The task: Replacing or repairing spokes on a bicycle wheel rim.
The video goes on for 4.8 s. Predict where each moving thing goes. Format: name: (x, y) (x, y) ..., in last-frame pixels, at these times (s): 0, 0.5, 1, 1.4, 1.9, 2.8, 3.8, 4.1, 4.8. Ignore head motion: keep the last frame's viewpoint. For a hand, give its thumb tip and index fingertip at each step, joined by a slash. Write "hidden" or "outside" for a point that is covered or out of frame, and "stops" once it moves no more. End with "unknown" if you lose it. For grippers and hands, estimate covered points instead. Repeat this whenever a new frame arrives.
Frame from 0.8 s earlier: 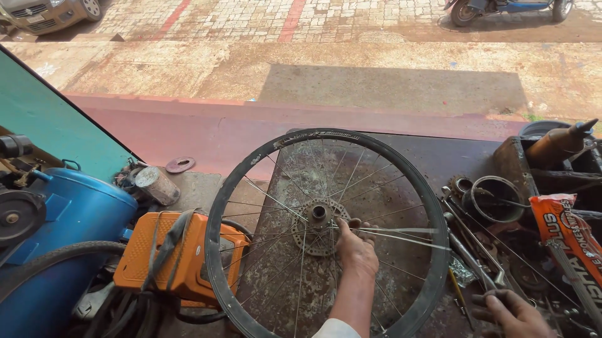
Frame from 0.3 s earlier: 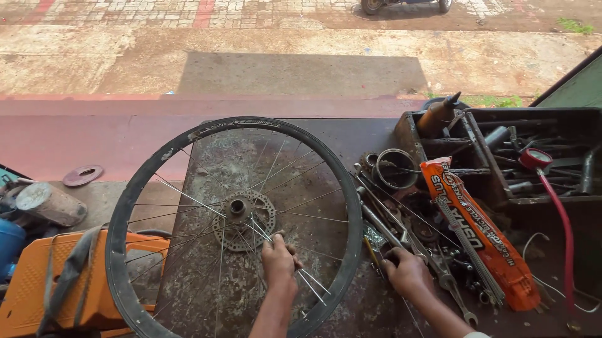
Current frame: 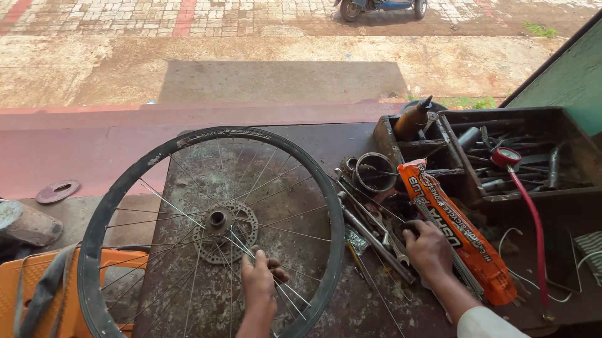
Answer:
thin steel spoke with hooked end: hidden hidden (388, 219) (300, 251) (315, 265) (337, 264) (326, 172) (325, 167) (338, 157)
left hand: (258, 253)/(262, 250) (252, 261)/(260, 258) (268, 265)/(257, 265) (252, 236)/(256, 226) (260, 262)/(267, 264) (272, 246)/(269, 277) (330, 241)/(340, 252) (331, 238)/(342, 251) (342, 236)/(354, 247)
right hand: (405, 233)/(408, 228) (394, 216)/(399, 213) (390, 212)/(384, 213) (313, 258)/(314, 254) (318, 268)/(322, 261) (321, 266)/(328, 256) (330, 199)/(323, 197) (330, 197)/(320, 194) (342, 189)/(334, 186)

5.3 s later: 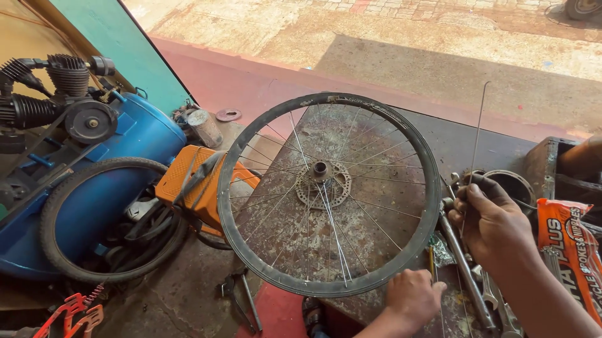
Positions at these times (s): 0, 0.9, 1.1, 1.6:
black bicycle wheel with disc rotor: (323, 181) (325, 177) (318, 148) (307, 40)
thin steel spoke with hooked end: (474, 158) (385, 109) (407, 76) outside
left hand: (443, 283)/(428, 289) (319, 184)/(324, 189) (315, 167)/(317, 171) (307, 77)/(308, 83)
right hand: (474, 186)/(469, 181) (372, 126)/(376, 116) (382, 100)/(385, 89) outside

